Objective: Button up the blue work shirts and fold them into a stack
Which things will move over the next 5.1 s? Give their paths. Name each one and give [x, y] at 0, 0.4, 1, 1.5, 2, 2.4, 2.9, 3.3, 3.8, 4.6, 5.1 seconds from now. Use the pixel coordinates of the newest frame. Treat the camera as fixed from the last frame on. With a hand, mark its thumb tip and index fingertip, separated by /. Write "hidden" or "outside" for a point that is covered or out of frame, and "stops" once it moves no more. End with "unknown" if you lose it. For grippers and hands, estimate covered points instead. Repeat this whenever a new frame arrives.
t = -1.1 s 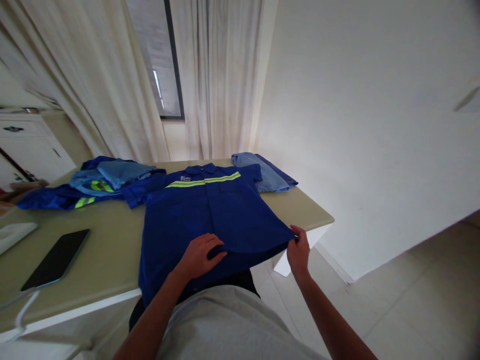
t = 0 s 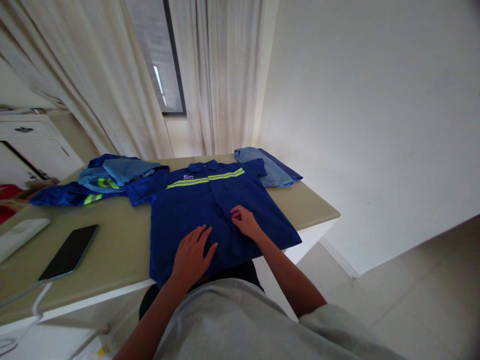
left hand: [215, 244]/[213, 229] [208, 235]/[205, 220] [199, 263]/[204, 260] [217, 209]/[214, 221] [218, 212]/[219, 216] [219, 213]/[221, 215] [220, 214]/[222, 216] [218, 212]/[220, 213] stops
right hand: [233, 219]/[230, 214] [234, 211]/[229, 209] [222, 223]/[223, 220] [225, 216]/[224, 218] [223, 216]/[223, 218] [223, 216]/[223, 218] [223, 215]/[223, 218] [222, 218]/[223, 217] [221, 216]/[223, 218] [220, 221]/[223, 219] [221, 221]/[224, 219]

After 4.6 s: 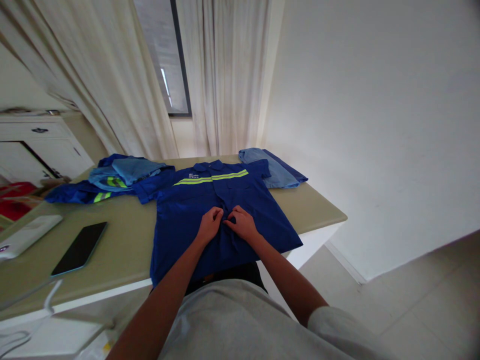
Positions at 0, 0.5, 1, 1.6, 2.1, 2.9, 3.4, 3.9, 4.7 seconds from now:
left hand: [222, 211]/[223, 214] [222, 211]/[223, 213] [226, 214]/[226, 214] [226, 214]/[227, 216] [225, 214]/[227, 218] [229, 214]/[233, 216] [229, 226]/[230, 230] [212, 196]/[215, 194] [217, 200]/[219, 202]
right hand: [224, 221]/[228, 220] [225, 221]/[228, 220] [226, 222]/[230, 220] [231, 217]/[230, 220] [233, 218]/[229, 219] [234, 218]/[232, 220] [223, 208]/[219, 203] [220, 208]/[219, 199] [221, 204]/[220, 199]

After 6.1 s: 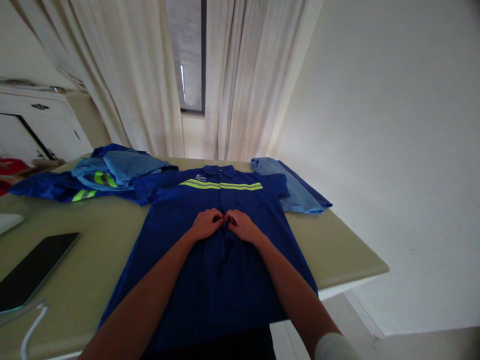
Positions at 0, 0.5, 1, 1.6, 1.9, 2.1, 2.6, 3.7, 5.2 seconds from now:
left hand: [221, 220]/[223, 221] [222, 216]/[223, 218] [223, 217]/[225, 217] [222, 216]/[224, 217] [220, 216]/[222, 215] [220, 215]/[222, 213] [222, 212]/[223, 214] [222, 220]/[222, 226] [223, 214]/[224, 207]
right hand: [230, 226]/[226, 222] [226, 221]/[226, 222] [227, 222]/[227, 224] [224, 221]/[226, 224] [224, 222]/[223, 222] [225, 222]/[225, 220] [224, 219]/[225, 221] [230, 216]/[222, 212] [237, 206]/[232, 204]

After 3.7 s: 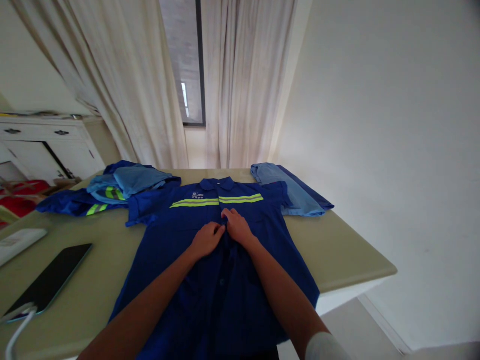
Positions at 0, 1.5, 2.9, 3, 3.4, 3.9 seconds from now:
dark blue work shirt with reflective stripe and chest logo: [221, 244] [222, 244] [220, 233] [220, 233] [222, 238] [221, 241]
left hand: [222, 226]/[223, 232] [223, 221]/[225, 213] [223, 218]/[226, 208] [223, 217]/[226, 209] [224, 230]/[228, 226] [222, 318]/[237, 293]
right hand: [230, 222]/[222, 218] [236, 212]/[231, 210] [223, 211]/[225, 201] [219, 230]/[223, 213] [243, 240]/[239, 226] [250, 229]/[247, 220]

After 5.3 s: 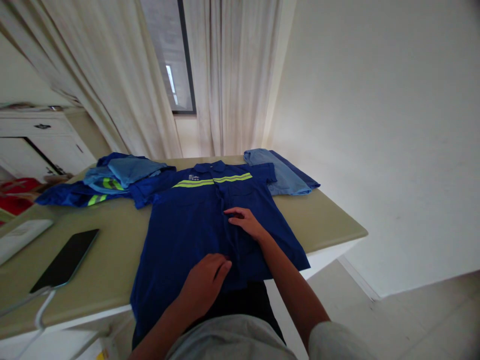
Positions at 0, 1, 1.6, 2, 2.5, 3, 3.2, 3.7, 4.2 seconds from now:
left hand: [228, 262]/[230, 265] [237, 247]/[233, 246] [236, 251]/[239, 251] [225, 238]/[228, 238] [223, 236]/[225, 236] [222, 238]/[222, 239] [222, 238]/[222, 238] [222, 238]/[223, 237] [222, 238]/[227, 229]
right hand: [229, 220]/[225, 213] [234, 216]/[231, 217] [241, 212]/[235, 213] [233, 217]/[229, 216] [232, 231]/[230, 229] [230, 236]/[229, 233] [229, 236]/[229, 234] [230, 236]/[229, 236] [233, 236]/[228, 233]

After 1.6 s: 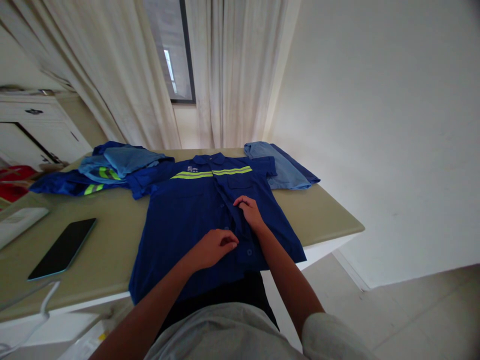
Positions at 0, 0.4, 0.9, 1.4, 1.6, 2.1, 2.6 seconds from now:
left hand: [234, 243]/[238, 243] [224, 230]/[227, 230] [222, 228]/[224, 228] [221, 230]/[221, 231] [221, 230]/[220, 230] [221, 229]/[222, 229] [221, 230]/[225, 222]
right hand: [240, 205]/[235, 206] [232, 209]/[228, 208] [231, 223]/[229, 221] [229, 228]/[227, 225] [227, 228]/[228, 226] [229, 229]/[228, 228] [232, 228]/[227, 225]

